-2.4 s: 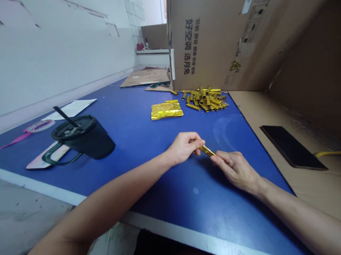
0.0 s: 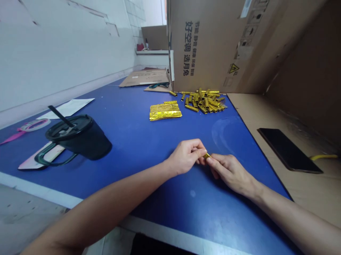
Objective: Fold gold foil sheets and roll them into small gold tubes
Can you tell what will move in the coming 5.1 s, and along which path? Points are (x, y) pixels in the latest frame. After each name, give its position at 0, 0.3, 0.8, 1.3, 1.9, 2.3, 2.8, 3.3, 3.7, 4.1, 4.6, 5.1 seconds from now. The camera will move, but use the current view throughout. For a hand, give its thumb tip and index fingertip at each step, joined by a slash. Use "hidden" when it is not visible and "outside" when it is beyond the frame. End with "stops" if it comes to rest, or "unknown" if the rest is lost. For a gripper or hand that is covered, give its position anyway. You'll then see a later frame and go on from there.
gold foil strip: (207, 156) (204, 149) (205, 155) (205, 153) (204, 154) (207, 155) (207, 149) (205, 147) (204, 148) (203, 150) (204, 145) (203, 150)
left hand: (205, 148)/(203, 153) (201, 139)/(197, 144) (202, 154)/(209, 153) (203, 149)/(206, 148) (197, 145)/(200, 146) (207, 156)/(210, 156) (201, 142)/(200, 148) (201, 145)/(202, 143) (200, 141)/(198, 147) (198, 138)/(195, 149) (198, 142)/(201, 140) (205, 152)/(206, 151)
right hand: (208, 158)/(212, 172) (210, 157)/(215, 169) (205, 160)/(211, 170) (206, 160)/(212, 172) (206, 159)/(214, 163) (208, 159)/(211, 169) (212, 155)/(219, 165) (210, 154)/(215, 166) (210, 155)/(217, 166) (209, 156)/(214, 167) (214, 146)/(213, 156) (210, 153)/(209, 162)

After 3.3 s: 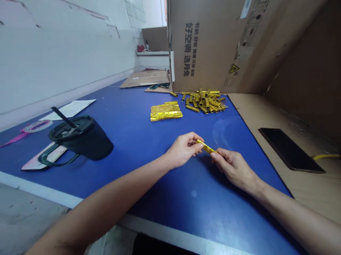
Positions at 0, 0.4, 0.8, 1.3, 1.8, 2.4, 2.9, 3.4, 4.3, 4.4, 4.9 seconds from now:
gold foil strip: (206, 147) (204, 148) (204, 150) (205, 145) (204, 150) (206, 152) (208, 154) (204, 150) (204, 151) (207, 154) (207, 150)
left hand: (202, 145)/(203, 144) (201, 142)/(199, 148) (199, 139)/(196, 150) (198, 142)/(201, 141) (205, 152)/(207, 151) (208, 151)/(206, 156) (207, 149)/(205, 153) (209, 151)/(206, 150) (200, 149)/(205, 146) (203, 152)/(208, 149) (201, 141)/(199, 145)
right hand: (211, 154)/(216, 166) (211, 155)/(218, 166) (210, 156)/(215, 168) (215, 146)/(213, 157) (211, 153)/(210, 162) (210, 156)/(213, 169) (210, 159)/(215, 169) (210, 155)/(215, 166) (210, 155)/(213, 167) (209, 156)/(215, 169) (210, 155)/(218, 168)

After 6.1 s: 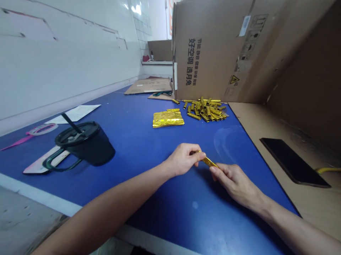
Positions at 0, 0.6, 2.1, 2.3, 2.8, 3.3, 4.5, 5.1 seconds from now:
gold foil strip: (209, 162) (205, 160) (206, 155) (207, 158) (205, 157) (208, 162) (207, 167) (209, 173)
left hand: (206, 154)/(201, 161) (203, 148)/(196, 160) (199, 151)/(198, 154) (199, 151)/(198, 155) (198, 151)/(197, 150) (202, 164)/(206, 153) (206, 157)/(203, 165) (207, 169)/(209, 165)
right hand: (211, 167)/(218, 182) (210, 166)/(218, 180) (213, 159)/(215, 162) (213, 158)/(218, 165) (214, 161)/(214, 161) (216, 157)/(219, 153) (216, 160)/(217, 166) (215, 162)/(216, 169)

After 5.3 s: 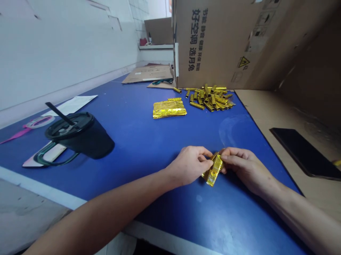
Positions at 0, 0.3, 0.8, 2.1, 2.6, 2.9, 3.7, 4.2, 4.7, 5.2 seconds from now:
gold foil strip: (214, 169) (214, 172) (219, 169) (221, 162) (221, 161) (220, 158) (223, 150) (220, 154) (215, 156) (220, 177)
left hand: (210, 163)/(214, 160) (211, 162)/(216, 162) (212, 166)/(220, 160) (214, 169)/(223, 152) (228, 178)/(229, 156) (222, 171)/(229, 156) (211, 151)/(207, 147) (210, 150)/(214, 151) (212, 157)/(212, 158) (216, 164)/(213, 166)
right hand: (220, 156)/(222, 164) (221, 160)/(224, 167) (221, 155)/(223, 161) (223, 148)/(221, 149) (225, 148)/(224, 146) (225, 151)/(222, 142) (227, 154)/(226, 147) (221, 159)/(220, 152) (217, 162)/(213, 148) (216, 160)/(212, 159)

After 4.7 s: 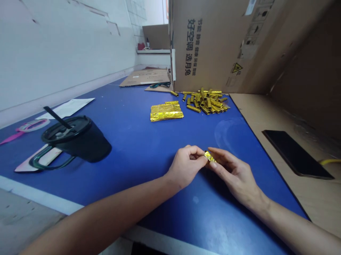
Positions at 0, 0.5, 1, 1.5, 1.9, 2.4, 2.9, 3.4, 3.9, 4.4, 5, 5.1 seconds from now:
gold foil strip: (210, 158) (216, 177) (216, 177) (218, 179) (210, 165) (210, 166) (209, 165) (209, 164) (212, 172) (209, 172) (210, 157) (211, 157)
left hand: (207, 158)/(208, 160) (211, 166)/(209, 168) (213, 167)/(210, 167) (213, 169)/(213, 168) (206, 159)/(206, 161) (205, 159)/(204, 161) (202, 162)/(203, 162) (205, 164)/(204, 164) (209, 164)/(207, 163) (204, 161)/(205, 156) (199, 153)/(200, 152) (199, 153)/(200, 152)
right hand: (212, 163)/(208, 150) (211, 161)/(208, 160) (212, 159)/(212, 162) (210, 161)/(210, 161) (209, 165)/(210, 158) (215, 164)/(206, 158) (210, 169)/(204, 156) (212, 164)/(210, 161) (213, 163)/(209, 162) (213, 166)/(207, 165) (209, 164)/(211, 151) (210, 161)/(210, 153)

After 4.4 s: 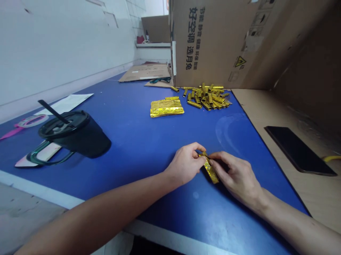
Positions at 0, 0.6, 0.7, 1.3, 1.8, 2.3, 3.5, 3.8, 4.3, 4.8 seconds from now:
gold foil strip: (210, 168) (211, 153) (212, 153) (213, 152) (213, 154) (214, 155) (209, 154) (205, 149) (207, 149) (210, 153)
left hand: (204, 157)/(206, 152) (200, 149)/(201, 148) (200, 148)/(201, 148) (202, 151)/(206, 148) (208, 152)/(209, 149) (211, 156)/(212, 150) (208, 151)/(208, 150) (204, 148)/(205, 143) (205, 152)/(208, 147) (211, 158)/(220, 150)
right hand: (213, 162)/(207, 161) (210, 160)/(212, 147) (211, 157)/(211, 149) (215, 152)/(214, 152) (217, 152)/(215, 150) (216, 153)/(215, 152) (219, 150)/(214, 150) (221, 148)/(217, 146) (220, 148)/(213, 151) (220, 149)/(218, 154)

